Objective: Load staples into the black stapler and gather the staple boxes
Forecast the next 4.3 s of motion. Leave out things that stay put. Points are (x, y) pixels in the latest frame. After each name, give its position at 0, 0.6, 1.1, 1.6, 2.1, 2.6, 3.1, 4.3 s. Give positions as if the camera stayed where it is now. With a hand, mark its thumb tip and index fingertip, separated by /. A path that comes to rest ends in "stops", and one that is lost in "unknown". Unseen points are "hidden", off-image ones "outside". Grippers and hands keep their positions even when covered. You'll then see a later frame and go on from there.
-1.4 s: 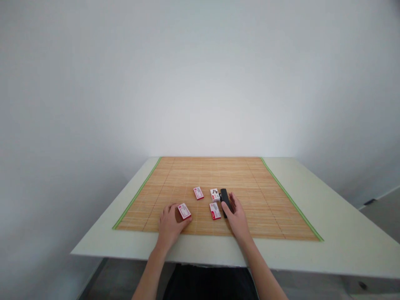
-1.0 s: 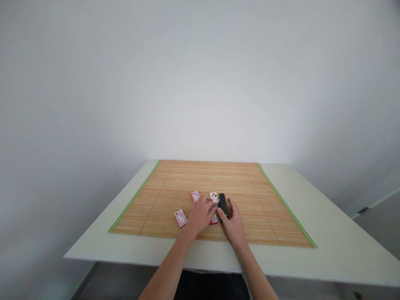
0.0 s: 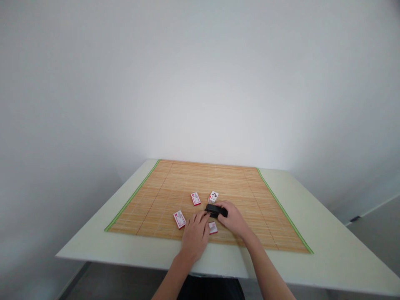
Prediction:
black stapler: (216, 211) (226, 211) stops
red and white staple box: (212, 227) (212, 226) (209, 229) (216, 227) (217, 227) (219, 228) (214, 227) (221, 227)
left hand: (209, 224)/(214, 215) (207, 226)/(211, 214) (204, 236)/(206, 225) (212, 233)/(215, 223) (208, 232)/(209, 223) (206, 225)/(207, 212) (206, 226)/(207, 213) (203, 233)/(205, 225)
right hand: (219, 215)/(213, 207) (246, 209)/(244, 206) (240, 224)/(240, 221) (225, 225)/(225, 233) (227, 234)/(222, 223) (221, 216)/(218, 210) (210, 208)/(210, 211) (233, 233)/(229, 225)

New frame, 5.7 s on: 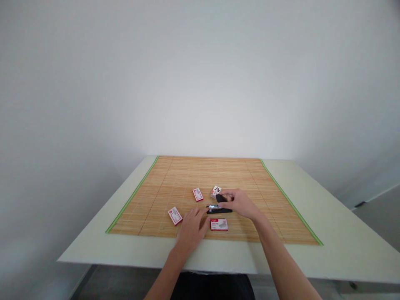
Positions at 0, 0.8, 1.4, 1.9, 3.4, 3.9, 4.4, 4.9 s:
black stapler: (220, 206) (229, 216) (230, 217) (230, 217) (178, 206) stops
red and white staple box: (175, 216) (175, 216) (175, 210) (197, 196) (157, 200) (156, 200) stops
red and white staple box: (198, 194) (198, 194) (198, 194) (206, 191) (166, 192) stops
red and white staple box: (219, 224) (219, 224) (197, 218) hidden hidden hidden hidden hidden
small white printed staple box: (216, 191) (216, 191) (216, 191) (218, 190) (174, 190) (173, 190) (173, 192) (172, 194)
left hand: (208, 219)/(210, 210) (218, 232)/(215, 216) (200, 217)/(183, 203) (220, 206)/(218, 189) (173, 198)/(177, 190) (171, 197)/(176, 190) (170, 198)/(174, 193) (171, 199)/(174, 194)
right hand: (221, 205)/(220, 199) (228, 208)/(228, 201) (228, 209)/(229, 202) (228, 208)/(229, 202) (181, 199)/(181, 197) (179, 206)/(182, 199) (179, 206)/(184, 198) (180, 206)/(185, 194)

